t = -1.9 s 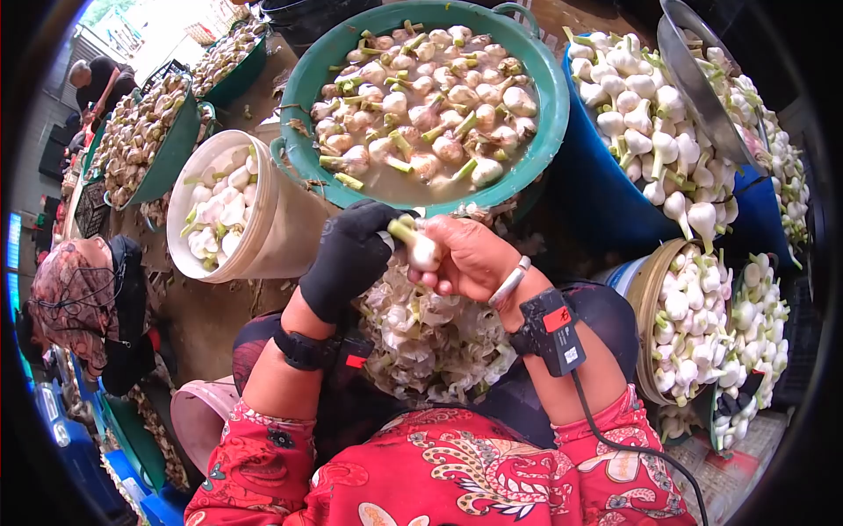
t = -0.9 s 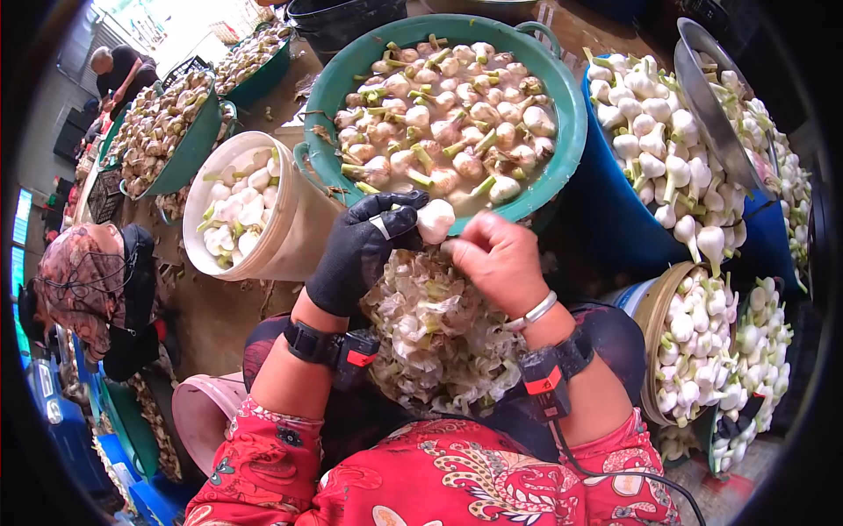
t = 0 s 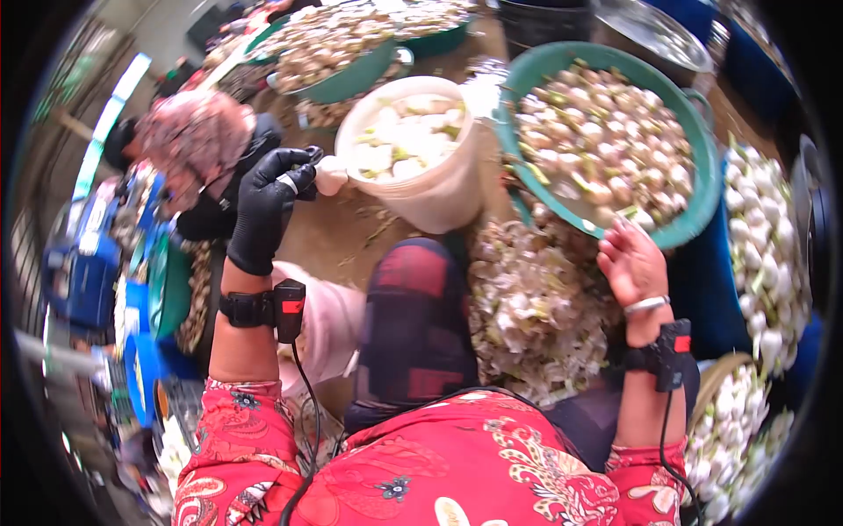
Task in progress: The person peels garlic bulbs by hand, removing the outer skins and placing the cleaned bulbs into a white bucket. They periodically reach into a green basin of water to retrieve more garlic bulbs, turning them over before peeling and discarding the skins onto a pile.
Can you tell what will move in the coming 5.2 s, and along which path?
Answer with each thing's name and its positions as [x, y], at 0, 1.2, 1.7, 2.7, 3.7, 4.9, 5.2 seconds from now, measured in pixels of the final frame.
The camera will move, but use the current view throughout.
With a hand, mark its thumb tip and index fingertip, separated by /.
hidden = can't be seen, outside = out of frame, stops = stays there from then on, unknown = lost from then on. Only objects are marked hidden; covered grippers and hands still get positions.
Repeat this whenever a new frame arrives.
left hand: [306, 171]/[316, 157] [569, 371]/[597, 328] [569, 391]/[598, 362] [613, 329]/[634, 304] [632, 386]/[621, 380] [590, 425]/[615, 409] [604, 377]/[622, 367]
right hand: [624, 221]/[621, 220] [627, 132]/[606, 128] [629, 123]/[611, 122] [591, 257]/[595, 259] [635, 324]/[638, 330] [656, 196]/[655, 201] [669, 182]/[666, 181]

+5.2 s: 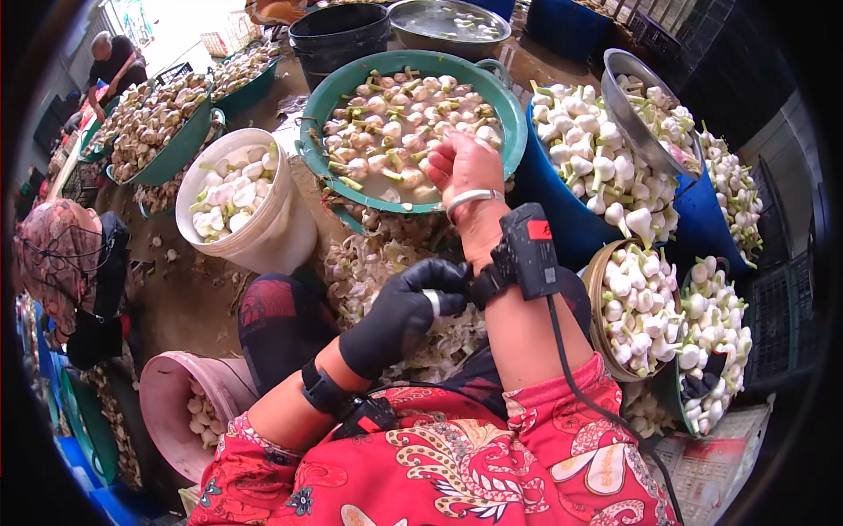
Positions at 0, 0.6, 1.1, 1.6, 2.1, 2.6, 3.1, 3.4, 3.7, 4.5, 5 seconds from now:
garlic bulb with thick green stem: [411, 176] [411, 176] [411, 176] [411, 176] [411, 176] [411, 176] [401, 180] [401, 187] [418, 176] [423, 193] [425, 209]
left hand: [461, 305]/[472, 290] [372, 348]/[404, 320] [370, 216]/[374, 191] [359, 221]/[356, 211] [381, 234]/[382, 231] [388, 177]/[401, 163] [379, 186]/[381, 177] [377, 192]/[374, 185] [395, 163]/[398, 160] [400, 185]/[408, 182] [400, 197]/[407, 187]
right hand: [451, 136]/[450, 136] [242, 416]/[238, 409] [324, 192]/[316, 188] [282, 286]/[290, 275] [297, 280]/[313, 273] [439, 200]/[443, 195] [433, 188]/[438, 178] [436, 185]/[440, 185] [422, 189]/[432, 146] [422, 173]/[415, 181] [434, 171]/[415, 194]

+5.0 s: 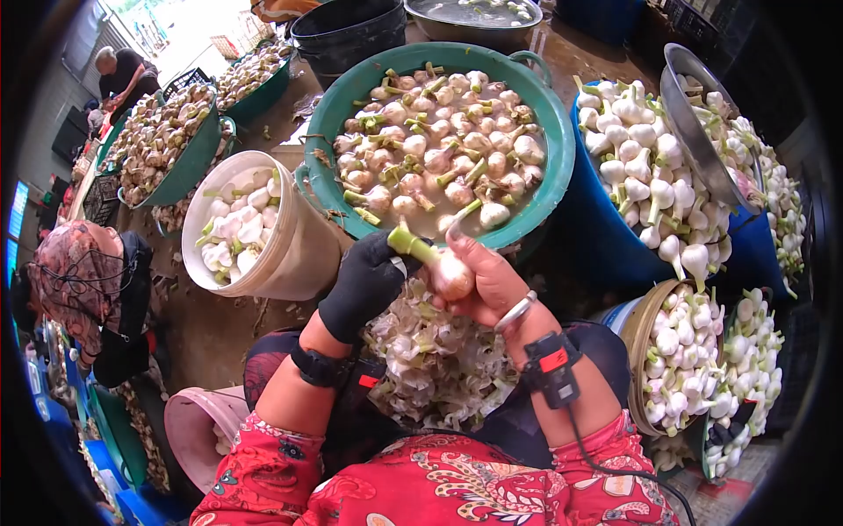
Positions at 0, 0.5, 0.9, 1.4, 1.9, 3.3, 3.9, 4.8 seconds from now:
garlic bulb with thick green stem: [449, 275] [449, 263] [440, 260] [460, 254] [420, 237] [451, 271] [410, 247] hidden
left hand: [417, 262]/[425, 248] [388, 253]/[394, 216] [413, 267]/[416, 227] [417, 274]/[419, 251] [389, 234]/[400, 217] [411, 266]/[413, 229] [378, 230]/[397, 225] [460, 230]/[452, 215]
right hand: [459, 231]/[436, 254] [457, 257]/[436, 233] [446, 278]/[429, 222] [458, 254]/[461, 219] [438, 323]/[424, 310] [458, 254]/[432, 258] [430, 358]/[430, 340] [469, 263]/[482, 256]

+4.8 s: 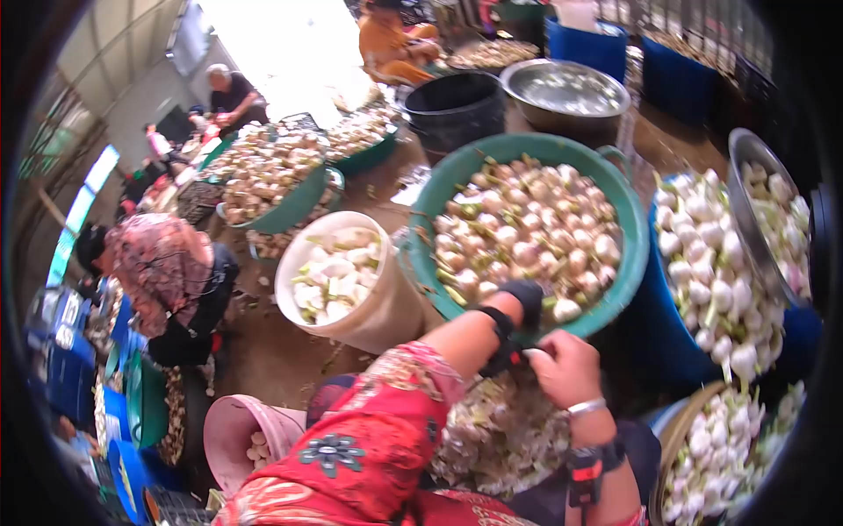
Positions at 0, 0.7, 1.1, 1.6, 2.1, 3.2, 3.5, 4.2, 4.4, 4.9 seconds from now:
garlic bulb with slender green stem: hidden [505, 335] [500, 336] [513, 345] [510, 356] [494, 337] [503, 347] [484, 338] [492, 346] [495, 363]
left hand: [534, 321]/[529, 306] [484, 323]/[498, 319] [478, 323]/[494, 316] [488, 342]/[495, 335] [491, 351]/[497, 341] [476, 328]/[485, 317] [486, 343]/[494, 329] [466, 315]/[474, 313] [477, 323]/[484, 320] [492, 339]/[494, 335]
right hand: [532, 354]/[545, 349] [501, 347]/[509, 314] [510, 332]/[507, 314] [530, 329]/[515, 324] [524, 338]/[511, 332] [500, 378]/[500, 368] [522, 357]/[521, 347] [500, 391]/[505, 390] [504, 365]/[518, 367] [512, 363]/[517, 361]

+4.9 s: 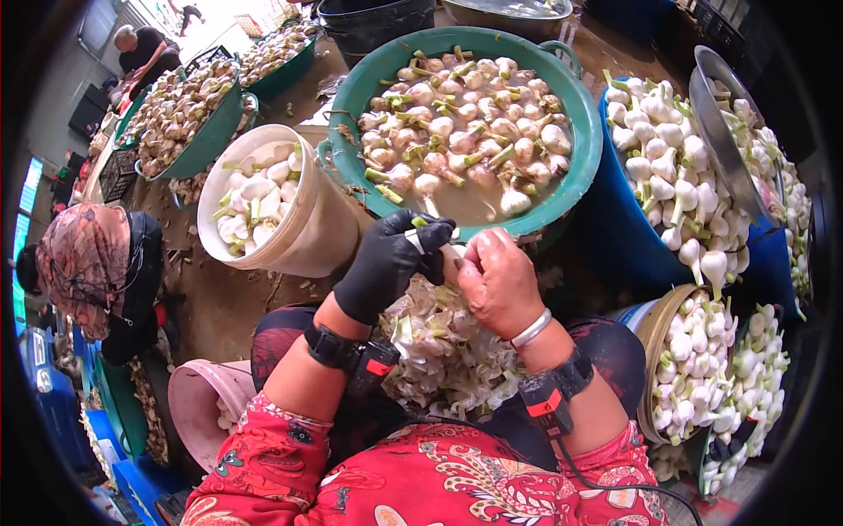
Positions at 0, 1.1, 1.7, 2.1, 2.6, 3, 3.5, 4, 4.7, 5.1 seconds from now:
garlic bulb with slender green stem: [450, 260] [453, 246] [452, 263] [428, 248] [432, 260] [423, 247] [426, 239] [420, 229] [415, 238] [157, 324]
left hand: [443, 232]/[444, 227] [427, 242]/[439, 215] [433, 251]/[441, 223] [415, 247]/[415, 210] [426, 226]/[434, 213] [412, 224]/[420, 210] [427, 272]/[424, 256] [414, 255]/[403, 236] [378, 234]/[386, 221] [154, 322]/[148, 319]
right hand: [471, 259]/[477, 256] [477, 285]/[482, 284] [477, 251]/[476, 245] [467, 254]/[471, 243] [447, 267]/[453, 254] [447, 277]/[456, 279] [446, 241]/[447, 243] [452, 236]/[444, 233] [448, 287]/[440, 282] [443, 299]/[441, 297]

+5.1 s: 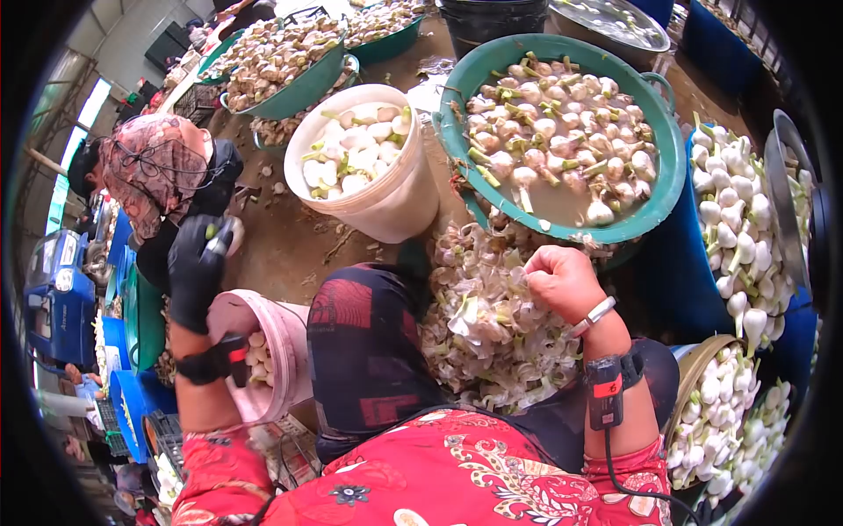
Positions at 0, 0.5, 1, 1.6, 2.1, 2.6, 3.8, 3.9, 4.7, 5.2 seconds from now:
pinkish garlic bulb with green stem: [523, 178] [523, 178] [538, 179] [566, 218] [577, 215] [556, 261] [515, 198] [525, 206] [533, 200] [545, 231]
left hand: [229, 233]/[222, 229] [506, 191]/[527, 194] [542, 167]/[546, 163] [544, 189]/[550, 196] [555, 196]/[563, 201] [541, 233]/[549, 218] [496, 215]/[512, 170] [499, 209]/[513, 171] [517, 176]/[527, 175] [541, 212]/[549, 198]
right hand: [530, 280]/[527, 278] [538, 282]/[530, 282] [577, 243]/[592, 197] [558, 227]/[572, 194] [561, 227]/[585, 188] [565, 234]/[540, 249] [516, 337]/[518, 324] [529, 305]/[537, 293] [550, 259]/[559, 257] [562, 243]/[567, 229]

